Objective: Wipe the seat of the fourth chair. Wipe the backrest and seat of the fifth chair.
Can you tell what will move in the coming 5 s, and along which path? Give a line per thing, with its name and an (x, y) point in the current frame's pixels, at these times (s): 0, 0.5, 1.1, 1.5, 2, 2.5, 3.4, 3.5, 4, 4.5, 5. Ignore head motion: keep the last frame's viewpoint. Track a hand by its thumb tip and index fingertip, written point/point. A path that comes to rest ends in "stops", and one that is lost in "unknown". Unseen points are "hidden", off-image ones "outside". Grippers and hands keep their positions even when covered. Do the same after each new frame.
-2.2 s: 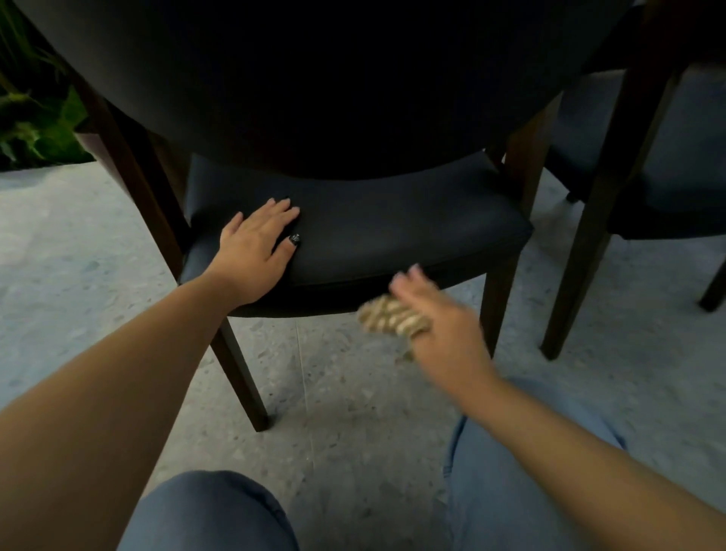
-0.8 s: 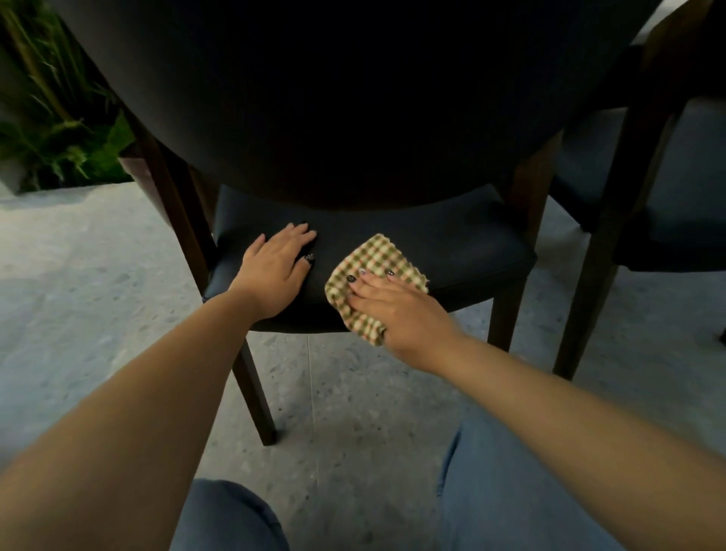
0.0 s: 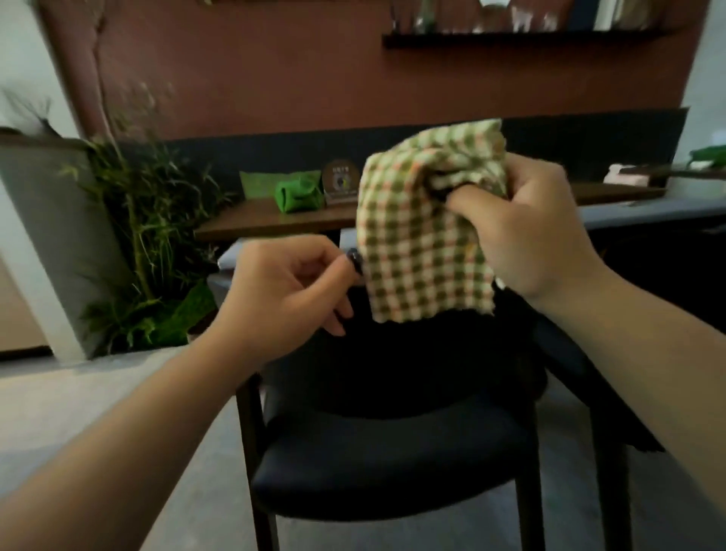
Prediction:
green checkered rag: (429, 222) (335, 206) (336, 248) (342, 272) (362, 290) (372, 304) (300, 314) (300, 332) (309, 339) (308, 425) (343, 309)
left hand: (353, 255)/(357, 282) (295, 201)/(301, 213) (308, 248)/(309, 246) (317, 279)/(328, 265) (355, 281)/(345, 282) (352, 291)/(344, 282) (277, 364)/(261, 364) (274, 373)/(263, 373) (273, 382)/(272, 374) (280, 370)/(297, 332) (293, 382)/(298, 338)
right hand: (447, 187)/(447, 204) (335, 190)/(337, 184) (347, 240)/(344, 223) (353, 259)/(350, 252) (359, 273)/(370, 270) (375, 295)/(377, 304) (304, 314)/(297, 311) (305, 333)/(304, 336) (305, 353)/(294, 353) (305, 452)/(286, 438) (355, 308)/(345, 305)

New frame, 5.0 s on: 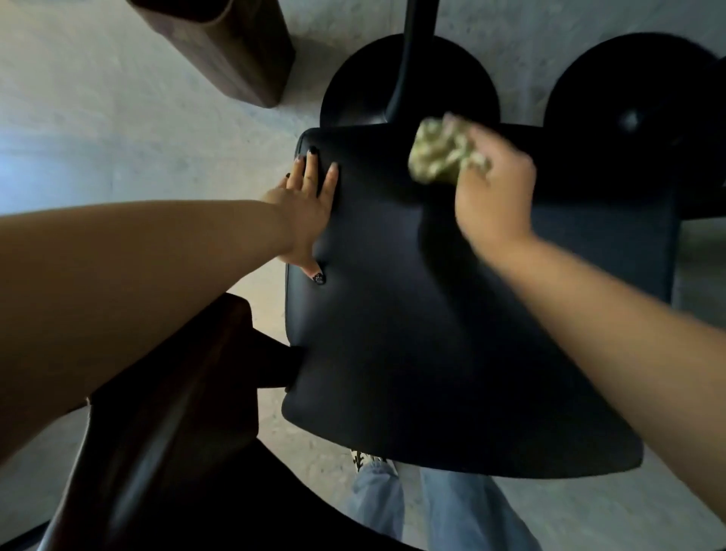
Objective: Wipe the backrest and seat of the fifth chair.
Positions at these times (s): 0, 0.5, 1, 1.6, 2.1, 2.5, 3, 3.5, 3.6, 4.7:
green checkered rag: (442, 151) (420, 129) (363, 385) (536, 72) (416, 259) (400, 397) (501, 76) (480, 245) (468, 289) (660, 154)
left hand: (325, 280)/(333, 161) (326, 280)/(331, 163) (326, 281)/(335, 163) (374, 272)/(372, 160) (376, 277)/(368, 163) (376, 276)/(379, 158) (367, 266)/(399, 165) (364, 261)/(398, 165) (368, 268)/(399, 166) (635, 160)/(630, 125)
right hand: (472, 170)/(451, 126) (408, 162)/(391, 142) (359, 434)/(338, 424) (556, 87)/(544, 66) (426, 301)/(394, 277) (426, 442)/(398, 441) (532, 105)/(511, 47) (477, 297)/(452, 260) (470, 342)/(444, 302) outside

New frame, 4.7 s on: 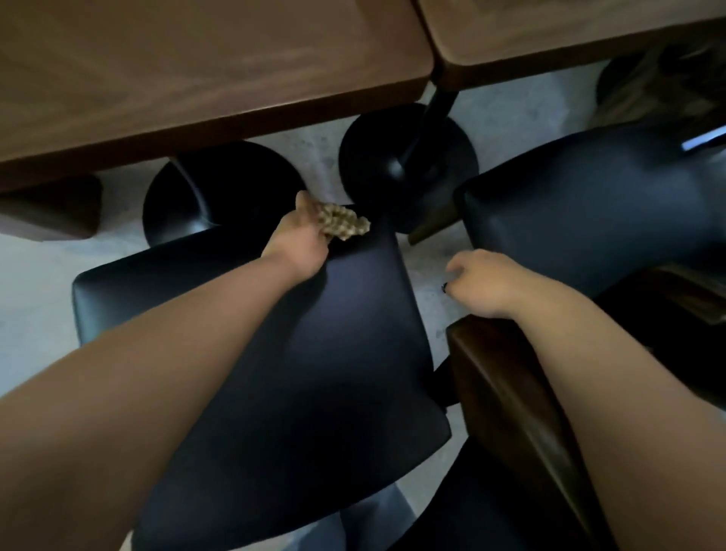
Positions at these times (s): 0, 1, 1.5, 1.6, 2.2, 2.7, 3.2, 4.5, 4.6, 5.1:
green checkered rag: (338, 222) (399, 349) (404, 425) (391, 425) (313, 234) (384, 400) (372, 435) (340, 417) (347, 441) (263, 263)
left hand: (323, 230)/(312, 208) (409, 389)/(429, 358) (392, 462)/(428, 438) (380, 464)/(416, 441) (330, 257)/(333, 222) (380, 435)/(408, 401) (372, 461)/(398, 419) (335, 473)/(361, 425) (340, 497)/(368, 448) (234, 290)/(239, 247)
right hand: (449, 288)/(449, 280) (435, 300)/(446, 308) (414, 309)/(424, 311) (411, 317)/(419, 318) (420, 313)/(424, 309) (408, 321)/(424, 329) (397, 327)/(399, 329) (398, 330)/(410, 340) stops

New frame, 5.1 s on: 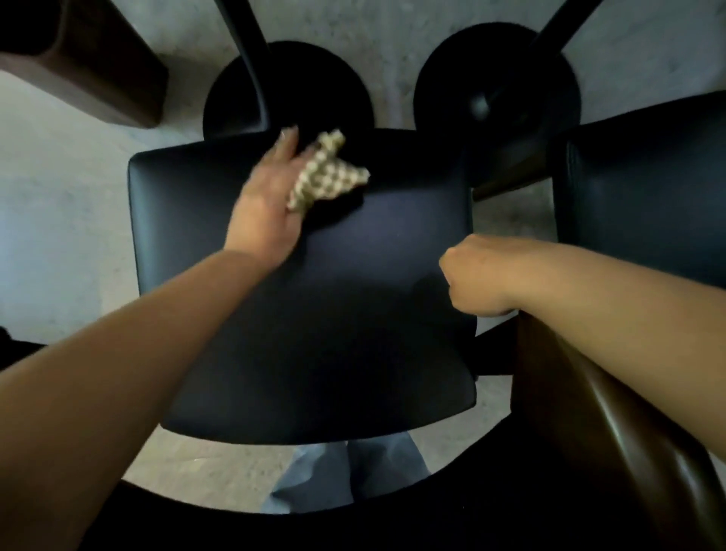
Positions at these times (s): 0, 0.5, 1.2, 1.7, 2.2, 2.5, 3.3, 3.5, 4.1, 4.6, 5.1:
green checkered rag: (324, 174) (335, 233) (330, 362) (266, 157) (322, 342) (312, 391) (187, 300) (185, 271) (203, 266) (235, 246) (205, 272)
left hand: (290, 196)/(303, 149) (327, 272)/(356, 231) (302, 369)/(342, 342) (281, 193)/(290, 150) (310, 380)/(348, 350) (289, 399)/(328, 390) (194, 295)/(168, 281) (178, 255)/(151, 215) (179, 283)/(180, 247) (163, 233)/(166, 242) (185, 251)/(193, 241)
right hand: (461, 284)/(467, 296) (464, 284)/(471, 299) (461, 285)/(467, 297) (456, 286)/(462, 298) (462, 284)/(469, 295) (458, 277)/(463, 284) (219, 252)/(204, 253) (212, 222)/(191, 207) (220, 204)/(193, 156) (307, 204)/(284, 162) (237, 270)/(218, 272)

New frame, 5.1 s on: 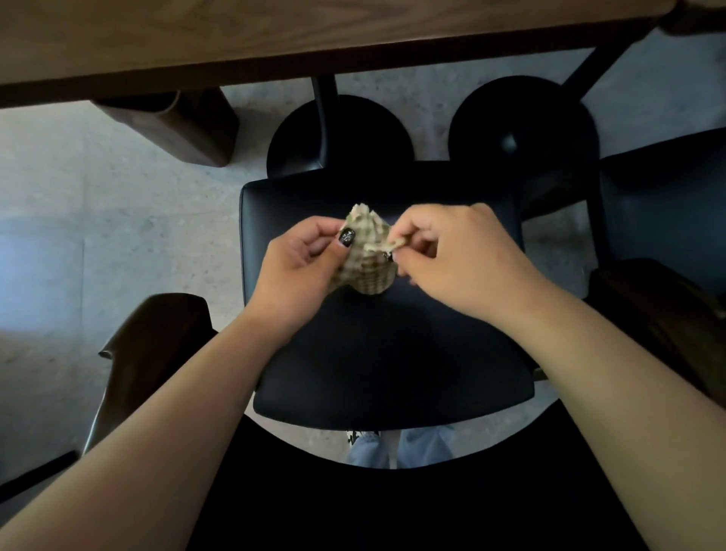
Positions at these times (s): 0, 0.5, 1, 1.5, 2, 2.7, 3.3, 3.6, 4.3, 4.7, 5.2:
green checkered rag: (368, 252) (392, 284) (391, 266) (397, 233) (383, 225) (382, 242) (387, 261) (359, 254) (356, 256) (494, 201) (456, 205)
left hand: (344, 240)/(358, 231) (364, 246)/(377, 234) (365, 239)/(365, 226) (376, 293)/(360, 284) (322, 237)/(303, 249) (323, 221)/(309, 228) (335, 262)/(326, 275) (315, 277)/(317, 278) (320, 320)/(290, 233) stops
right hand: (396, 249)/(385, 249) (379, 238)/(380, 225) (386, 224)/(379, 215) (418, 185)/(425, 182) (463, 199)/(472, 198) (448, 237)/(458, 235) (431, 275)/(450, 270) (362, 271)/(367, 254) (368, 279)/(351, 256) (489, 215)/(515, 191) (446, 229)/(457, 194)

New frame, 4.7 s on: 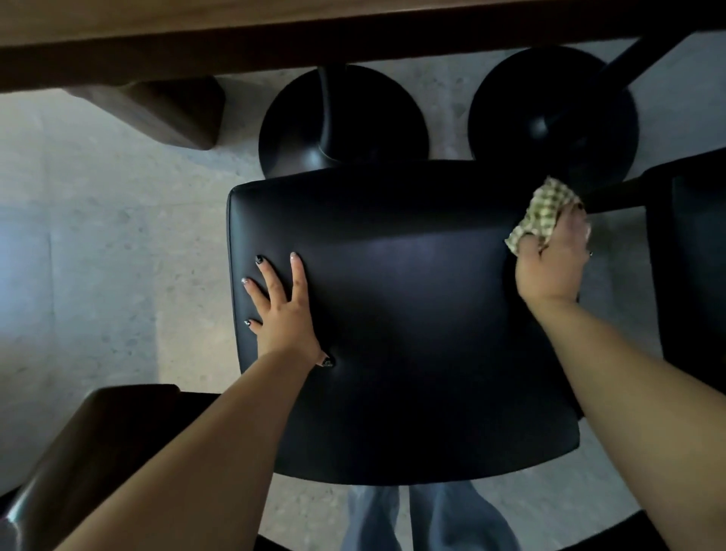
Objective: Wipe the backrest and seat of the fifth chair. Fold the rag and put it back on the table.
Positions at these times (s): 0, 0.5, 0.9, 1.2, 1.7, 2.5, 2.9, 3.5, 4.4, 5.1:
green checkered rag: (548, 216) (500, 219) (352, 382) (352, 470) outside hidden hidden hidden hidden hidden
left hand: (330, 359)/(292, 255) (329, 358)/(291, 255) (318, 351)/(291, 254) (305, 355)/(290, 257) (448, 432)/(408, 249) unknown
right hand: (542, 234)/(576, 203) (485, 249)/(502, 206) (360, 414)/(338, 391) (381, 481)/(345, 475) unknown

